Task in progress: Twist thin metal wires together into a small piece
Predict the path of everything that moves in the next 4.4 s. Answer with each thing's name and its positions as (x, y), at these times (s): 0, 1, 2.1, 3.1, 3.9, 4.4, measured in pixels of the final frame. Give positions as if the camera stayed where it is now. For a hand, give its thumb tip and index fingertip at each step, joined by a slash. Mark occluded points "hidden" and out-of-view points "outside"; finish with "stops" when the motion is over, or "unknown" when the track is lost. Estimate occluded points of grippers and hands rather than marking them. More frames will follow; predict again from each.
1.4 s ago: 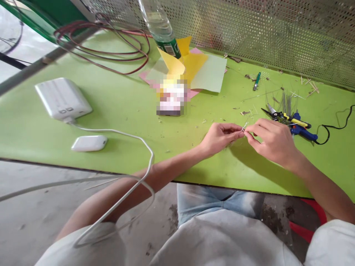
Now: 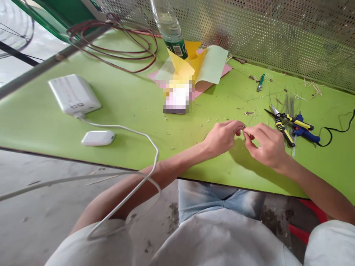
thin twisted metal wire piece: (243, 129) (250, 141) (244, 126) (246, 133) (245, 130) (245, 138)
left hand: (232, 131)/(242, 131) (249, 144)/(243, 151) (248, 127)/(242, 136) (246, 137)/(242, 142) (242, 131)/(240, 133) (241, 135)/(239, 140)
right hand: (246, 133)/(243, 134) (253, 130)/(251, 133) (252, 137)/(250, 141) (250, 144)/(254, 151) (236, 139)/(241, 144) (241, 132)/(249, 137)

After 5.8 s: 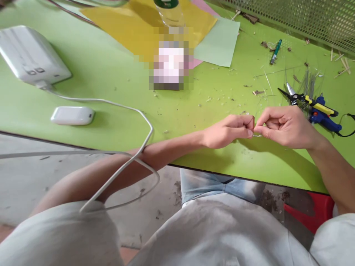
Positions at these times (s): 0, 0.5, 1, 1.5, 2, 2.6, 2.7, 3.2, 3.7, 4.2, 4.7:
thin twisted metal wire piece: (255, 134) (252, 125) (252, 113) (251, 113) (251, 107) (257, 105) (256, 106) (254, 108) (257, 113) (257, 112) (253, 132)
left hand: (255, 137)/(246, 135) (257, 130)/(249, 130) (256, 113)/(244, 118) (257, 114)/(242, 117) (257, 123)/(256, 108) (262, 114)/(255, 109) (262, 113)/(254, 110) (259, 111)/(257, 120) (260, 119)/(254, 125) (264, 119)/(254, 123) (241, 138)/(240, 148)
right hand: (253, 131)/(260, 134) (254, 126)/(256, 130) (249, 129)/(238, 119) (254, 129)/(243, 125) (267, 107)/(260, 105) (258, 103)/(260, 113) (260, 103)/(260, 112) (258, 107)/(257, 113) (257, 113)/(258, 119) (257, 124)/(254, 123) (267, 137)/(261, 142)

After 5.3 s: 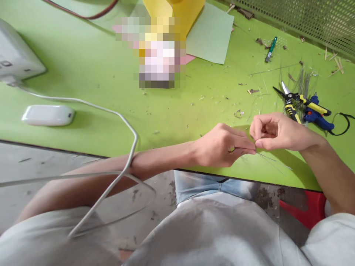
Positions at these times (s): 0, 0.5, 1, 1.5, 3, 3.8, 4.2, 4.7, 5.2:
thin twisted metal wire piece: (259, 153) (255, 135) (252, 111) (252, 116) (250, 128) (255, 140) (255, 113) (247, 109) (237, 101)
left hand: (253, 149)/(255, 158) (238, 130)/(252, 139) (249, 114)/(248, 120) (263, 127)/(256, 121) (250, 136)/(247, 134) (259, 150)/(248, 141) (262, 118)/(253, 121) (259, 116)/(244, 112) (246, 95)/(243, 103)
right hand: (253, 150)/(259, 141) (249, 133)/(265, 129) (243, 125)/(249, 121) (249, 121)/(253, 107) (250, 131)/(248, 135) (255, 137)/(255, 136) (256, 109)/(255, 109) (251, 111)/(246, 110) (241, 117)/(241, 114)

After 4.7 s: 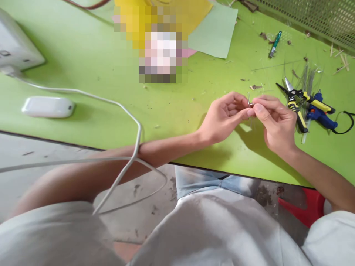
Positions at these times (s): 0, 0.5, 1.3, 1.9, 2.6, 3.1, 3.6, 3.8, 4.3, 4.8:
thin twisted metal wire piece: (250, 104) (240, 96) (247, 101) (252, 117) (255, 143) (253, 133) (251, 127) (249, 121) (253, 112) (255, 112)
left hand: (263, 111)/(247, 108) (250, 90)/(245, 99) (246, 105)/(244, 105) (258, 120)/(237, 123) (253, 144)/(243, 146) (248, 135)/(245, 137) (242, 134)/(239, 135) (245, 127)/(243, 128) (255, 115)/(243, 119) (255, 116)/(247, 118)
right hand: (255, 106)/(249, 106) (243, 112)/(244, 110) (246, 110)/(251, 113) (249, 122)/(256, 122) (256, 134)/(259, 138) (260, 122)/(260, 129) (257, 122)/(257, 138) (249, 125)/(249, 140) (249, 127)/(252, 140) (248, 122)/(248, 117)

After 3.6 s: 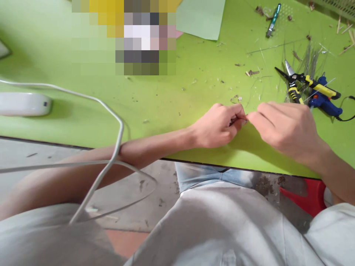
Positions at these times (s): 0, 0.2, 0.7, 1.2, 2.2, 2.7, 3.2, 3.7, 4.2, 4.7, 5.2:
thin twisted metal wire piece: (247, 117) (245, 110) (248, 100) (251, 100) (258, 94) (255, 82) (246, 74) (243, 78) (243, 88) (245, 92) (246, 91)
yellow and black snips: (298, 82) (298, 82) (298, 82) (298, 82) (298, 82) outside (292, 114) (267, 107) (263, 106) (270, 95) (265, 94)
left hand: (238, 126)/(235, 126) (241, 117)/(239, 118) (250, 103)/(238, 108) (251, 104)/(243, 107) (256, 104)/(254, 108) (247, 91)/(245, 101) (234, 78)/(233, 84) (232, 78)/(228, 84) (237, 86)/(233, 93) (239, 88)/(235, 95) (239, 90)/(236, 97)
right hand: (254, 111)/(255, 129) (245, 114)/(246, 131) (244, 117)/(250, 131) (243, 111)/(244, 106) (303, 104)/(333, 71) (343, 91)/outside (292, 137)/(307, 109) (268, 122)/(279, 108) (265, 120)/(273, 109) (279, 104)/(281, 84) (284, 95)/(275, 86)

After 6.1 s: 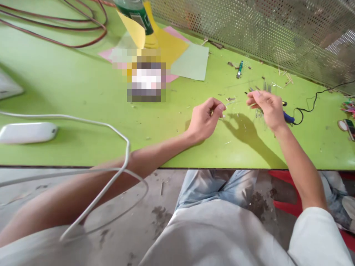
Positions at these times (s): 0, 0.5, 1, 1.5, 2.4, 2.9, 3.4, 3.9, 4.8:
thin twisted metal wire piece: (225, 109) (232, 112) (229, 117) (230, 117) (235, 142) (233, 134) (235, 136) (234, 136) (235, 141)
left hand: (222, 106)/(222, 111) (228, 115)/(229, 113) (225, 118)/(225, 120) (226, 119)/(227, 121) (234, 143)/(230, 146) (228, 135)/(227, 141) (231, 135)/(231, 138) (231, 137)/(230, 137) (232, 144)/(220, 145)
right hand: (252, 91)/(245, 98) (227, 119)/(231, 113) (225, 120)/(228, 114) (228, 120)/(230, 118) (235, 141)/(233, 141) (237, 133)/(234, 136) (233, 133)/(235, 132) (234, 131)/(235, 132) (234, 139)/(233, 141)

